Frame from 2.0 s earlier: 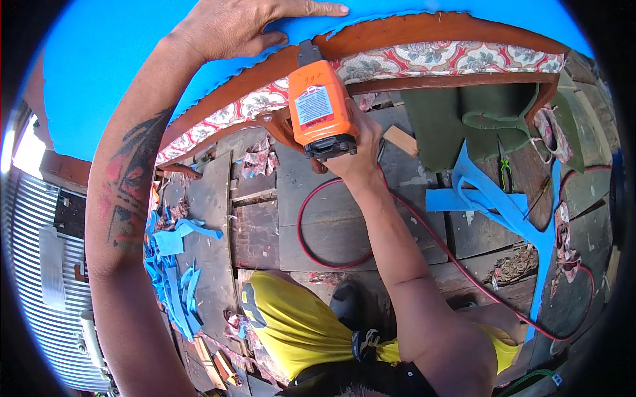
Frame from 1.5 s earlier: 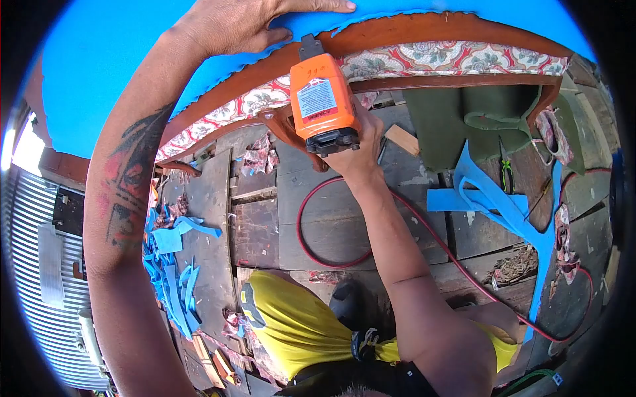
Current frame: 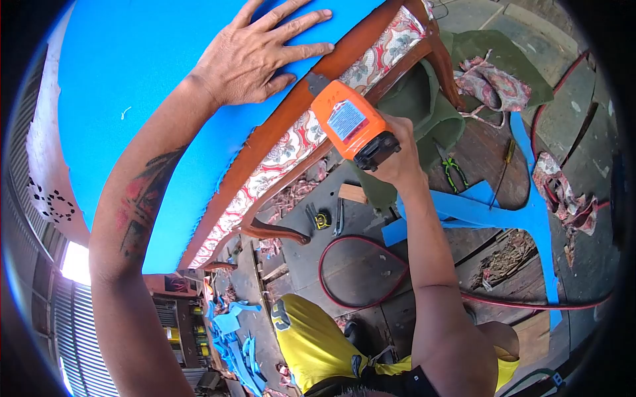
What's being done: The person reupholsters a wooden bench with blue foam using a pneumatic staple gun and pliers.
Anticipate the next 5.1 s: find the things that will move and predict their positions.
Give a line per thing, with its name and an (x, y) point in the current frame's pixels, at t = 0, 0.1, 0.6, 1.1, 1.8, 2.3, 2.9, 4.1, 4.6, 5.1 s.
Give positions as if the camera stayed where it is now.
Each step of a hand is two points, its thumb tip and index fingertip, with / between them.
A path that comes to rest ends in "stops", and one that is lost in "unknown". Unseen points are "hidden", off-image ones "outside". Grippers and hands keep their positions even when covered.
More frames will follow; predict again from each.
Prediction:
orange pneumatic staple gun: (351, 121) (346, 122) (350, 116) (344, 109) (345, 109) (343, 116) (338, 123) (328, 132) (332, 136) (320, 144)
left hand: (300, 78)/(331, 45) (301, 79)/(334, 46) (299, 74)/(331, 46) (299, 74)/(333, 46) (296, 73)/(334, 46) (297, 91)/(325, 52) (293, 92)/(322, 52) unknown
right hand: (349, 149)/(352, 116) (341, 153)/(343, 113) (342, 146)/(351, 94) (339, 149)/(345, 100) (339, 152)/(346, 107) (338, 154)/(346, 105) (331, 163)/(339, 114) (324, 170)/(328, 122) (326, 171)/(331, 125) (316, 176)/(320, 135)

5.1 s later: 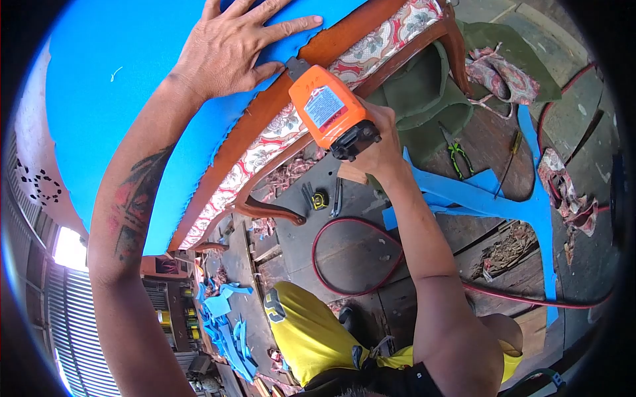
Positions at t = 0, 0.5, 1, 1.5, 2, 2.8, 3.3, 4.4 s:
orange pneumatic staple gun: (329, 107) (321, 105) (325, 118) (317, 117) (319, 126) (302, 124) (299, 133) (351, 176)
right hand: (322, 142)/(330, 97) (316, 144)/(324, 94) (316, 150)/(322, 108) (310, 148)/(317, 106) (311, 156)/(319, 117) (301, 151)/(310, 116) (295, 161)/(304, 128) (333, 180)/(346, 179)

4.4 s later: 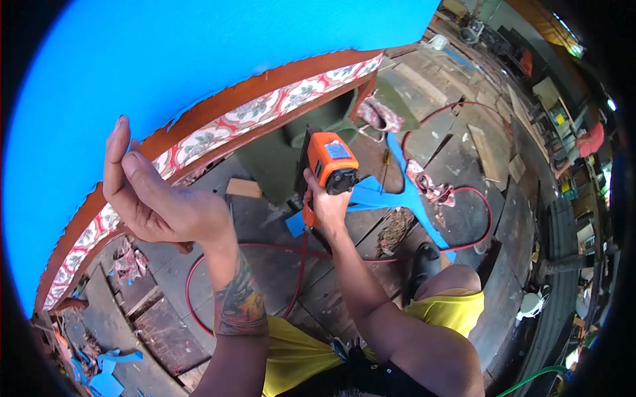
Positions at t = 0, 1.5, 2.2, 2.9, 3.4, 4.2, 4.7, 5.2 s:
orange pneumatic staple gun: (327, 167) (427, 112) (431, 105) (416, 102) (414, 90) (411, 63) (417, 69) (420, 82)
large blue foam sheet: (139, 55) outside (446, 3) (458, 4) (450, 2) outside outside outside
left hand: (120, 169)/(113, 132) (412, 31)/(411, 23) (411, 46)/(418, 30) (429, 24)/(433, 35) (408, 27)/(422, 29) (416, 36)/(412, 29) (419, 38)/(423, 32) (424, 26)/(430, 36)
right hand: (307, 170)/(314, 171) (416, 110)/(417, 109) (423, 104)/(423, 105) (413, 104)/(414, 102) (415, 100)/(415, 90) (410, 79)/(415, 65) (415, 81)/(420, 66) (418, 93)/(423, 77)

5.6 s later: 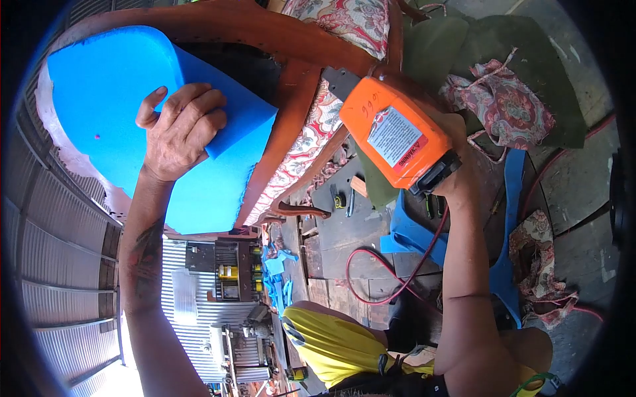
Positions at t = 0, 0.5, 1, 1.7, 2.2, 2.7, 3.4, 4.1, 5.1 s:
orange pneumatic staple gun: (395, 134) (362, 141) (318, 125) (312, 120) (313, 151) (309, 136) (449, 136) hidden (544, 158)
large blue foam sheet: (129, 139) (151, 129) (146, 136) stops
left hand: (212, 123)/(222, 116) (269, 104)/(284, 67) (268, 80)/(279, 38) (266, 82)/(277, 42) (265, 97)/(274, 52) unknown
right hand: (392, 168)/(399, 116) (365, 169)/(368, 124) (333, 146)/(334, 119) (332, 140)/(323, 112) (327, 170)/(322, 136) (330, 152)/(326, 128) (433, 139)/(446, 129) (502, 142)/(505, 132) (543, 146)/(546, 141)

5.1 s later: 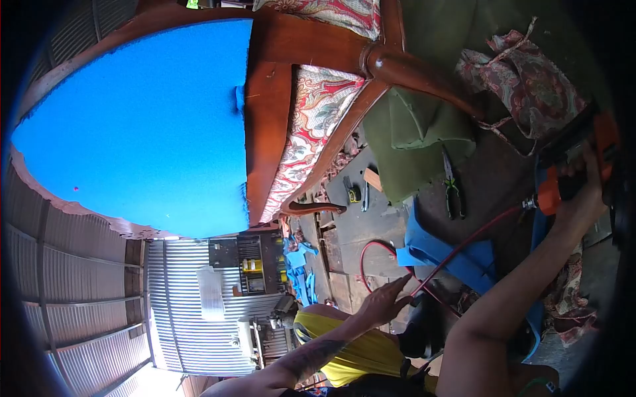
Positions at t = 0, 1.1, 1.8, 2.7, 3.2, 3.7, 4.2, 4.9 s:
orange pneumatic staple gun: (586, 164) (586, 187) stops
left hand: (412, 298)/(410, 274) (426, 297)/(435, 271) (427, 301)/(434, 274) (439, 306)/(444, 284) (473, 211)/(445, 181) (488, 164)/(438, 162) (490, 172)/(435, 163) (489, 172)/(436, 161)
right hand: (583, 145)/(587, 138) (520, 132)/(541, 114) (212, 84)/outside (210, 88)/outside unknown

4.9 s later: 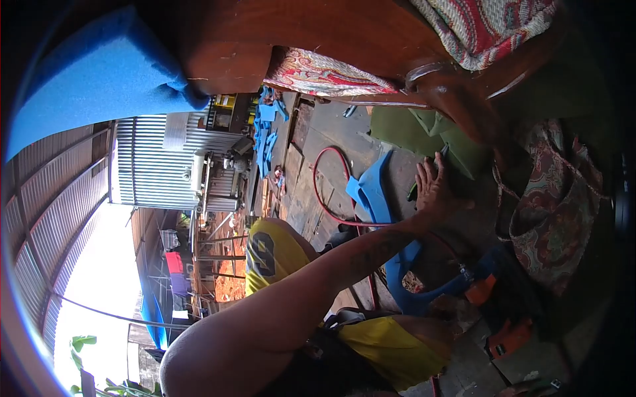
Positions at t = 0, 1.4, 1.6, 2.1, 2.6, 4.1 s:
large blue foam sheet: (94, 84) (94, 84) (94, 84) (94, 84) (94, 84) (183, 91)
left hand: (468, 207)/(435, 152) (367, 237)/(391, 219) (379, 226)/(398, 209) unknown

